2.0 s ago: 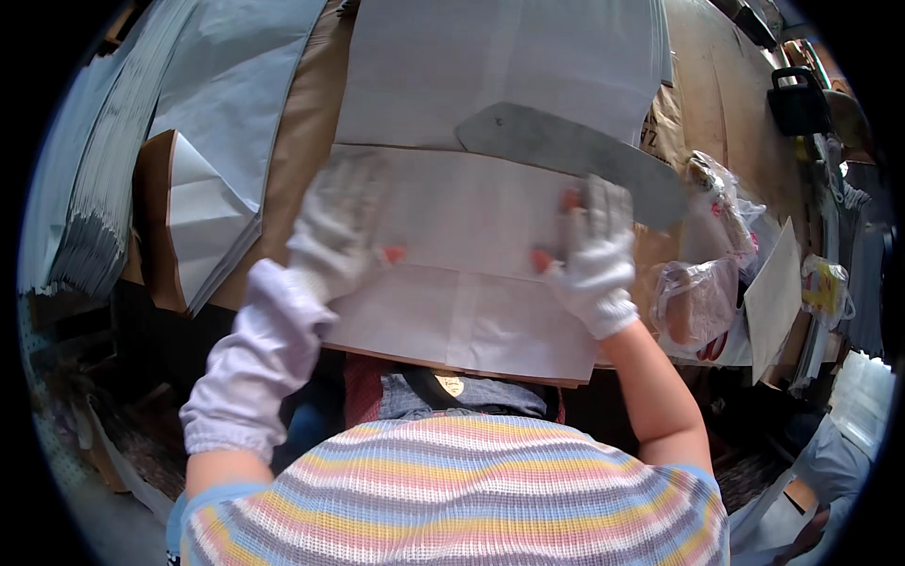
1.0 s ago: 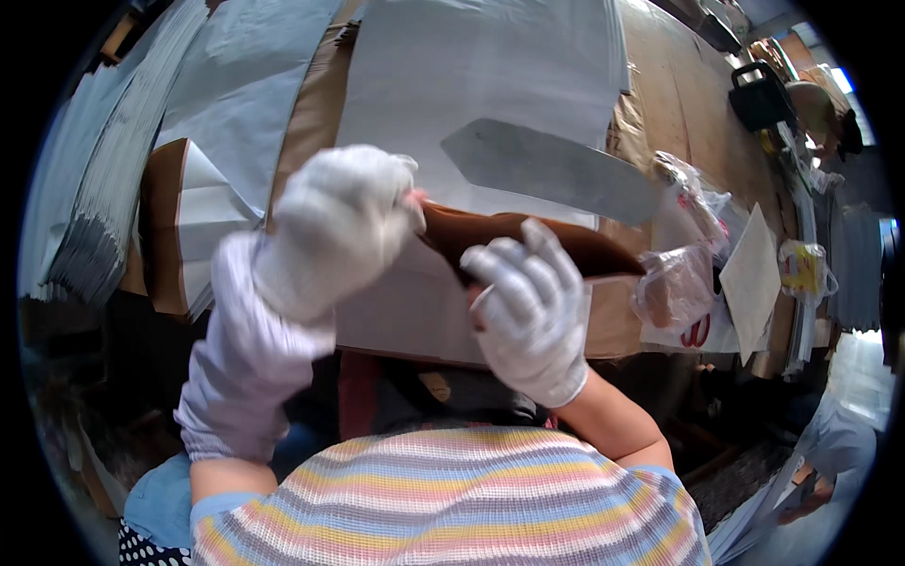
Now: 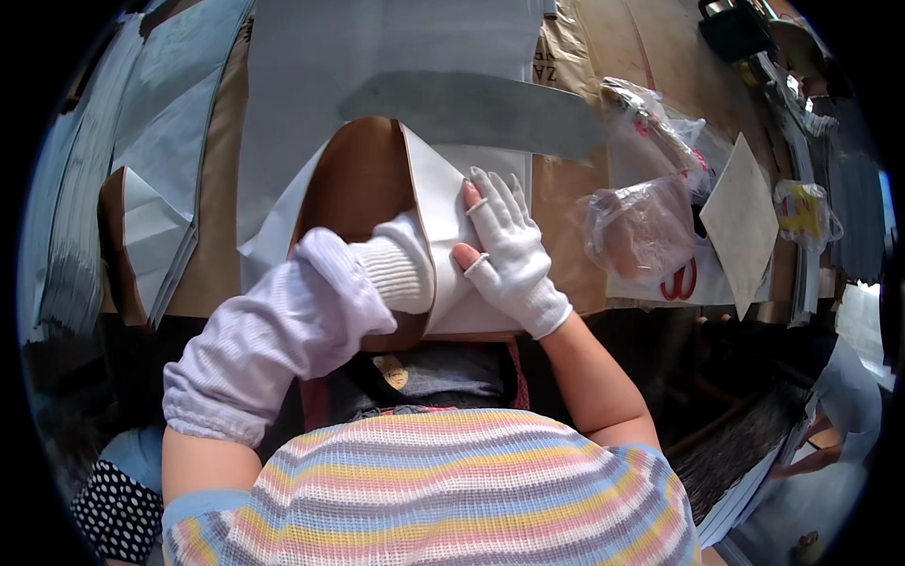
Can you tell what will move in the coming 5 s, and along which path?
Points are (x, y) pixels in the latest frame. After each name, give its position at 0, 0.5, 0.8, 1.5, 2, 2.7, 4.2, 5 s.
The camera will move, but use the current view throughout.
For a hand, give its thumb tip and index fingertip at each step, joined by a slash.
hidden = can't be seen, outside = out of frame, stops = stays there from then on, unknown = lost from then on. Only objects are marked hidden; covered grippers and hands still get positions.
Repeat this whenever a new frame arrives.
white paper bag with brown lining: (393, 149) (394, 153) (364, 147) (335, 142) (353, 133) (383, 133) (375, 141) (382, 141)
flat gray metal folding template: (474, 110) (474, 110) (474, 110) (474, 110) (474, 110) (474, 90) (358, 237) (374, 241)
left hand: (430, 260)/(449, 214) (397, 227)/(385, 195) (217, 247)/(269, 203) (201, 255)/(239, 202) (319, 268)/(294, 202) (346, 274)/(324, 190) (311, 298)/(300, 252) (303, 307)/(306, 252)
right hand: (454, 251)/(472, 185) (463, 251)/(474, 196) (413, 222)/(419, 161) (332, 274)/(309, 251) (358, 219)/(350, 205) (540, 114)/(567, 75) (424, 192)/(428, 182) (382, 274)/(380, 216)

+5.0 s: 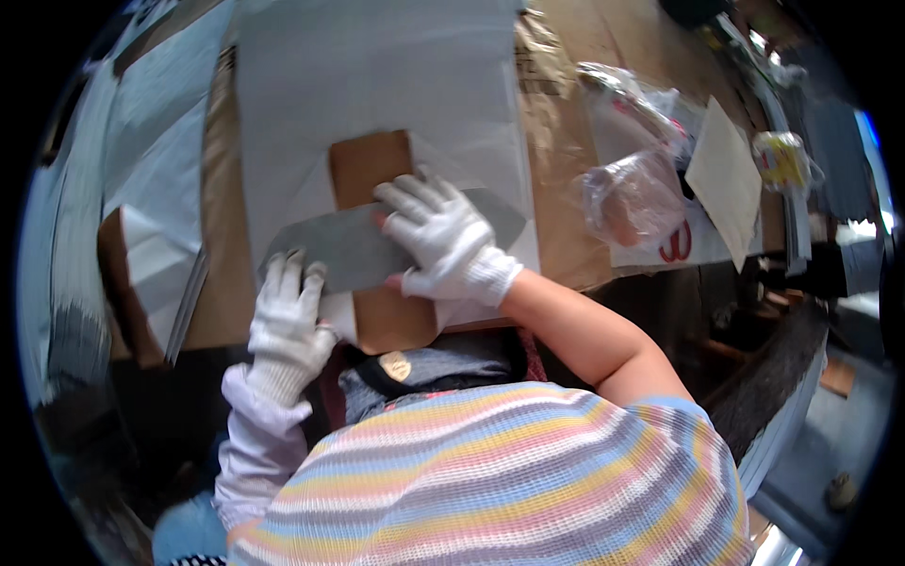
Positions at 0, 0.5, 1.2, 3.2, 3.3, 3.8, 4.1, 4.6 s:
white paper bag with brown lining: (382, 149) (376, 140) (373, 138) (372, 152) (371, 152) (371, 148) (361, 144) (363, 123)
flat gray metal folding template: (389, 243) (419, 88) stops
left hand: (323, 319)/(320, 264) (328, 281)/(330, 284) (345, 282)/(354, 226) (329, 208)/(311, 170) (330, 208)/(311, 170) (333, 207)/(319, 178) (308, 199)/(316, 169) (373, 171)/(381, 162)
right hand: (398, 275)/(389, 220) (465, 267)/(479, 249) (446, 272)/(431, 222) (324, 190)/(317, 206) (324, 190)/(318, 206) (320, 192)/(315, 205) (319, 206)/(319, 214) (330, 294)/(327, 286)

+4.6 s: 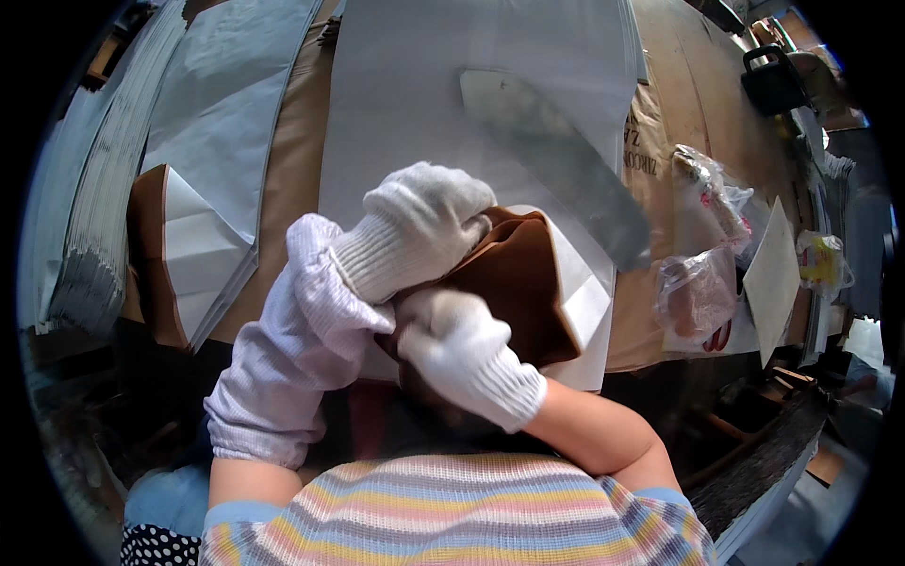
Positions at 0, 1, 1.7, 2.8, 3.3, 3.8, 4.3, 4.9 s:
white paper bag with brown lining: (474, 163) (465, 172) (470, 176) (473, 199) (462, 130) (203, 153) (194, 175) (194, 175)
white paper bag with brown lining: (327, 162) (327, 162) (327, 162) (327, 162) (327, 162) (327, 162) (327, 162) (497, 200)
left hand: (473, 218)/(483, 210) (490, 246)/(477, 227) (470, 243)/(479, 222) (425, 179)/(431, 146) (324, 235)/(332, 227) (120, 243)/(122, 241) (122, 287)/(109, 261) (354, 256)/(361, 216)
right hand: (403, 342)/(397, 328) (517, 273)/(520, 220) (539, 245)/(534, 215) (532, 212)/(545, 185) (590, 286)/(589, 278) (249, 214)/(245, 192) (491, 295)/(506, 239) (610, 280)/(609, 267)

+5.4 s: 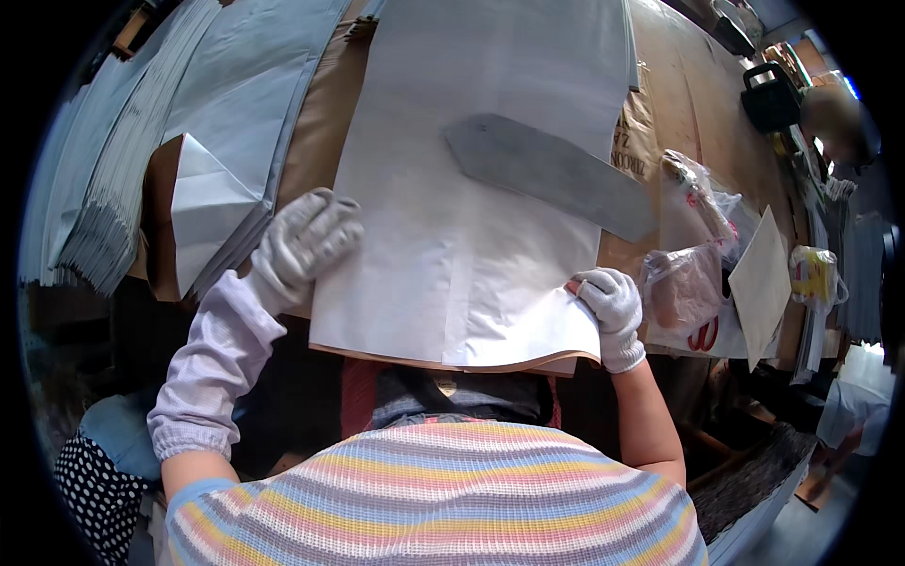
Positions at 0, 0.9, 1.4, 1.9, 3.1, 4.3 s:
white paper bag with brown lining: (474, 177) (452, 142) (450, 139) (450, 141) (474, 136) (478, 93)
left hand: (339, 245)/(352, 212) (345, 221)/(330, 239) (341, 227)/(332, 239) (345, 217)/(332, 232) (442, 241)/(450, 185) (413, 259)/(411, 208)
right hand: (571, 296)/(574, 287) (588, 261)/(596, 240) (421, 259)/(414, 195) (593, 259)/(606, 248) (470, 236)/(488, 184) (472, 289)/(481, 253)

